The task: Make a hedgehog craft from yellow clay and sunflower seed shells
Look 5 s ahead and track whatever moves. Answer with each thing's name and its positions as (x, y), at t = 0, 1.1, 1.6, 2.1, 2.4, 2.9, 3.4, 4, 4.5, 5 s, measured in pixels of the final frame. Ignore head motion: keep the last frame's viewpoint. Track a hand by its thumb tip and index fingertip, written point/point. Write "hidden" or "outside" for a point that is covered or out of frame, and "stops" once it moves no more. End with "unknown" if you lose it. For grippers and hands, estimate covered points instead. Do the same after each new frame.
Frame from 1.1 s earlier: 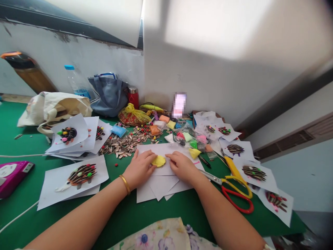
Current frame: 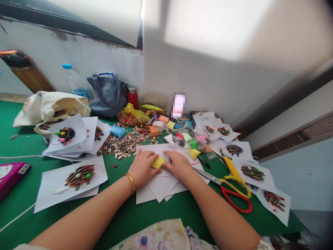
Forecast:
left hand: (160, 170)/(160, 158) (158, 173)/(160, 156) (158, 173)/(160, 156) (158, 173)/(159, 155) (158, 173)/(160, 155) (155, 175)/(158, 155) (154, 176)/(158, 155) (154, 176)/(158, 155) (151, 172)/(158, 154) (154, 167)/(158, 153)
right hand: (163, 164)/(164, 152) (158, 166)/(163, 152) (162, 163)/(165, 150) (164, 160)/(166, 149) (164, 160)/(166, 151) (164, 167)/(159, 163) (161, 174)/(155, 168) (157, 175)/(153, 169) (158, 171)/(153, 163) (157, 167)/(152, 162)

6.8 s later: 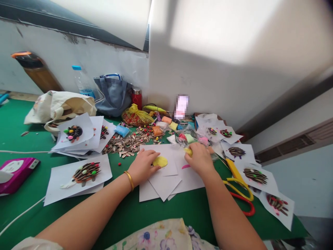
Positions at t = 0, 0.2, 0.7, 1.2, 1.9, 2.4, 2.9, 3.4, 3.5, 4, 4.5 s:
left hand: (160, 167)/(161, 156) (161, 166)/(162, 158) (161, 168)/(161, 159) (161, 166)/(163, 157) (162, 164)/(163, 159) (159, 170)/(162, 152) (155, 173)/(161, 152) stops
right hand: (189, 153)/(190, 151) (186, 154)/(186, 149) (167, 162)/(160, 157) (173, 164)/(165, 160) (175, 174)/(167, 163) (165, 167)/(167, 160) (159, 167)/(163, 160) (157, 165)/(160, 159) (158, 164)/(159, 160) (158, 167)/(154, 165) (162, 164)/(155, 159)

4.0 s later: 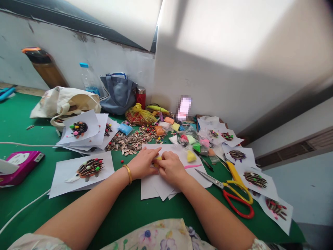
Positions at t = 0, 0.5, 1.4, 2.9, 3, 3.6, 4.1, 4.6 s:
flattened yellow clay piece: (159, 160) (158, 162) (161, 161) (162, 161) (163, 162) (170, 156) (173, 163) (173, 163)
small white paper sheet: (170, 168) (170, 168) (170, 168) (170, 168) (170, 168) (172, 164) (163, 173) (163, 173)
left hand: (157, 171)/(162, 149) (157, 172)/(162, 149) (157, 171)/(162, 149) (157, 172)/(164, 155) (157, 171)/(164, 158) (167, 182)/(171, 164) (168, 179)/(171, 163) (170, 179)/(171, 166)
right hand: (160, 166)/(156, 164) (163, 164)/(157, 158) (160, 163)/(156, 158) (165, 165)/(163, 158) (166, 165)/(163, 158) (181, 157)/(177, 157) (197, 150)/(194, 144) (204, 148)/(209, 148)

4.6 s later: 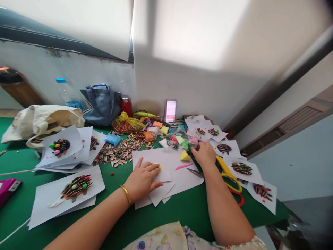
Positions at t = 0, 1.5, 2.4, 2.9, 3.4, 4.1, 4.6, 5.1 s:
small clear bag of dark clay: (195, 147) (160, 162) (160, 167) (160, 169) (160, 167) (161, 163) (159, 165) (169, 151)
small dark clay piece: hidden hidden hidden hidden hidden (149, 162) (148, 157) (146, 153)
left hand: (162, 184)/(163, 170) (153, 165)/(153, 163) (156, 168)/(159, 164) (155, 170)/(159, 168) (156, 169)/(157, 167) (151, 163)/(150, 161) (154, 165)/(155, 165) (146, 157)/(145, 152)
right hand: (193, 147)/(198, 147) (159, 165)/(154, 155) (159, 171)/(155, 172) (159, 173)/(161, 175) (161, 171)/(161, 174) (161, 167)/(159, 169) (159, 168)/(154, 169) (171, 159)/(167, 150)

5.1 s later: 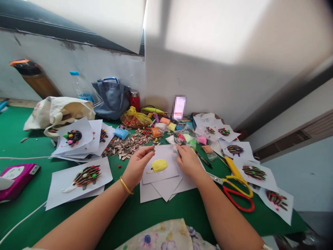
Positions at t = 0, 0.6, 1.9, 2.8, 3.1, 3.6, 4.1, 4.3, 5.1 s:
small white paper sheet: (161, 170) (161, 170) (168, 177) stops
small clear bag of dark clay: (176, 148) (183, 148) stops
small dark clay piece: (153, 148) (157, 158) (167, 159) hidden hidden (162, 160) (165, 160) (166, 162) (162, 160)
left hand: (153, 152)/(152, 147) (162, 161)/(160, 161) (163, 179)/(166, 164) (168, 180)/(164, 168) (167, 180)/(165, 167) (167, 179)/(165, 168) (167, 179)/(165, 168) (167, 178)/(165, 168) (160, 160)/(160, 162)
right hand: (178, 156)/(174, 147) (160, 167)/(157, 155) (168, 158)/(165, 158) (171, 166)/(165, 156) (170, 168)/(163, 160) (170, 166)/(163, 158) (173, 166)/(166, 160) (170, 164)/(165, 159) (163, 163)/(164, 158)

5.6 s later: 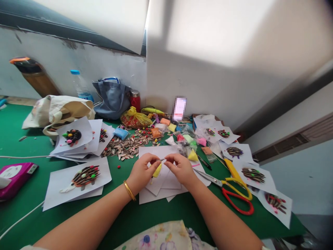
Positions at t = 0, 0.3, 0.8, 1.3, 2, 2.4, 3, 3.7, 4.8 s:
small white paper sheet: (166, 176) (166, 176) (166, 176) (166, 176) (166, 176) (166, 176) (167, 176) (167, 175) (159, 180)
left hand: (159, 162)/(159, 162) (161, 163)/(161, 163) (160, 162)/(161, 165) (161, 163)/(160, 165) (162, 174)/(164, 166) stops

